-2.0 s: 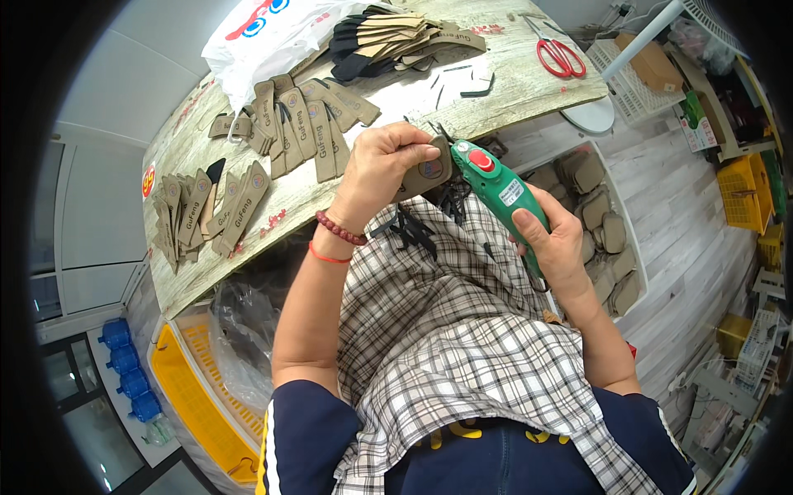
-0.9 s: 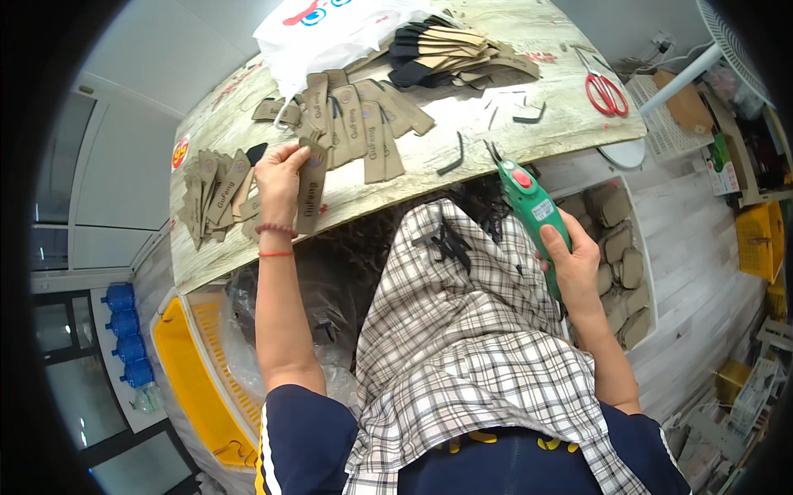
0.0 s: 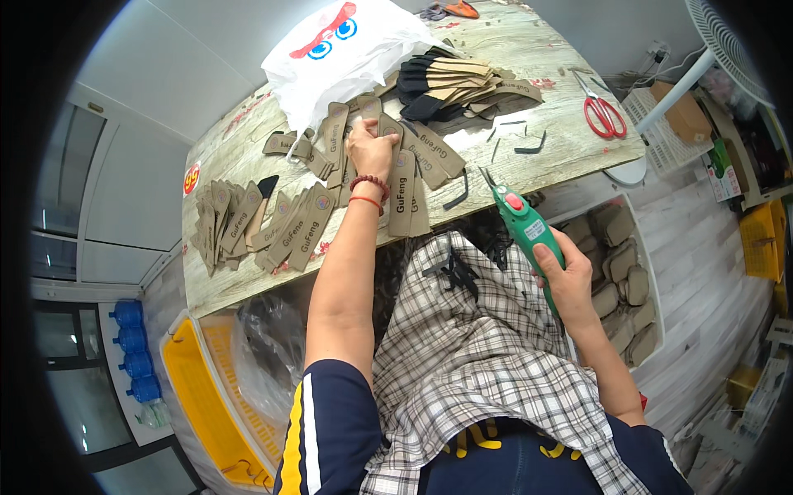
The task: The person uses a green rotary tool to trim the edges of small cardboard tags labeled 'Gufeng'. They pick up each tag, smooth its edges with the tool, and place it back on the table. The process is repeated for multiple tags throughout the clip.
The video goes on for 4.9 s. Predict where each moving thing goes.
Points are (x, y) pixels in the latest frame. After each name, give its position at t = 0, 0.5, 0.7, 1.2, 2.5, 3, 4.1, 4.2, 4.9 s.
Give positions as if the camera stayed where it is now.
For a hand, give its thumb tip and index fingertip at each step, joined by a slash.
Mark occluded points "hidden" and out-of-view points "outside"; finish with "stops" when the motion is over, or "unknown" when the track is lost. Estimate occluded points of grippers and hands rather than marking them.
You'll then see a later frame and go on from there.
green rotary trimming tool: (529, 230) (522, 228) (536, 237) (544, 237) (531, 238) (532, 245) (542, 235) stops
brown GuFeng tag: (401, 192) (471, 191) (499, 212) (504, 236) (438, 227) (334, 227) stops
brown GuFeng tag: hidden hidden (410, 191) (410, 191) (410, 191) (411, 159) (496, 209) (500, 217) (482, 211)
left hand: (397, 132)/(382, 124) (426, 150)/(422, 149) (455, 165)/(452, 164) (475, 185)/(474, 183) (426, 193)/(424, 194) (417, 161)/(395, 153) (480, 180)/(474, 179) (483, 185)/(478, 184) (474, 191)/(477, 186)
right hand: (538, 246)/(538, 229) (530, 251)/(533, 227) (542, 257)/(544, 234) (551, 260)/(550, 235) (540, 260)/(538, 235) (537, 259)/(538, 242) (548, 255)/(547, 235) stops

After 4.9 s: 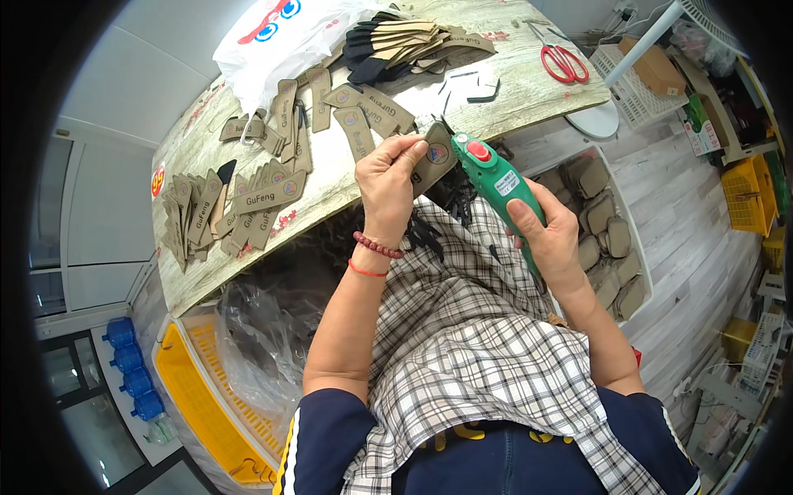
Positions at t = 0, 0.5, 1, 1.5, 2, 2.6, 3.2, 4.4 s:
brown GuFeng tag: (429, 162) (338, 176) (270, 192) (270, 192) (270, 192) (270, 192) hidden hidden
brown GuFeng tag: (357, 136) (357, 136) (358, 131) (440, 152) (437, 171) (427, 170) (275, 187) (275, 187)
brown GuFeng tag: (368, 109) (368, 109) (368, 109) (368, 109) (368, 109) (368, 109) (368, 109) (455, 167)
left hand: (421, 145)/(424, 140) (311, 151)/(293, 149) (348, 116)/(343, 114) (407, 128)/(411, 129) (424, 141)/(426, 137) (421, 154)/(425, 153) (351, 104)/(321, 90) (426, 129)/(429, 130)

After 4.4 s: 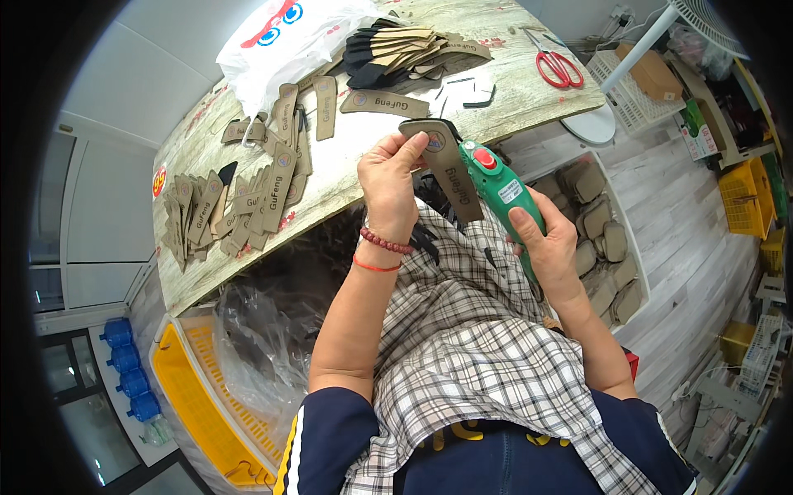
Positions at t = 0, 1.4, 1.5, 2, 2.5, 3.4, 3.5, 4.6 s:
green rotary trimming tool: (504, 191) (491, 194) (486, 197) (488, 193) (499, 191) (491, 201) stops
brown GuFeng tag: (449, 170) (413, 163) (421, 167) (436, 180) (267, 200) stops
brown GuFeng tag: (385, 104) (385, 104) (385, 104) (385, 104) (385, 104) (423, 162) (428, 160) (420, 176)
left hand: (422, 133)/(425, 135) (393, 136)/(393, 135) (393, 139)/(394, 136) (417, 147)/(416, 148) (325, 122)/(304, 119) (391, 133)/(390, 129) (395, 133)/(393, 130) (418, 145)/(424, 146)
right hand: (512, 211)/(511, 191) (500, 210)/(499, 194) (494, 215)/(495, 196) (495, 211)/(497, 192) (506, 206)/(505, 192) (498, 221)/(503, 199) (500, 223)/(504, 201) (505, 219)/(502, 200)

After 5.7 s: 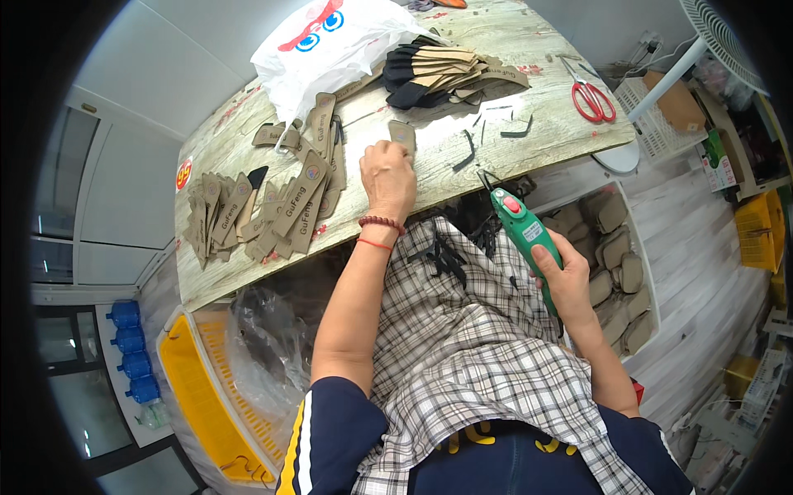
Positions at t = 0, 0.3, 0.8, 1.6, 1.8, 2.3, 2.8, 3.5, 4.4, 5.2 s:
brown GuFeng tag: (403, 140) (418, 148) (435, 188) (478, 198) (475, 211) (441, 196) (316, 186) (297, 200) stops
brown GuFeng tag: (321, 123) (321, 123) (321, 123) (321, 123) (321, 123) (321, 123) (321, 123) (390, 135) (409, 162) (469, 182)
small bunch of brown GuFeng tags: (336, 167) (336, 167) (336, 167) (336, 167) (336, 167) (336, 167) (336, 167) (423, 181) (383, 213) (383, 213)
left hand: (413, 159)/(402, 156) (421, 145)/(398, 138) (426, 157)/(418, 154) (453, 169)/(454, 169) (455, 175)/(456, 173) (430, 179)/(435, 171) (312, 180)/(311, 175) (412, 153)/(400, 148) (393, 136)/(367, 145) (438, 148)/(440, 146)
right hand: (535, 247)/(534, 231) (530, 242)/(529, 227) (524, 247)/(526, 229) (536, 254)/(539, 230) (537, 255)/(540, 228) (525, 265)/(527, 232) (522, 258)/(524, 228) (535, 256)/(536, 236) (523, 247)/(525, 228) (534, 255)/(538, 231)

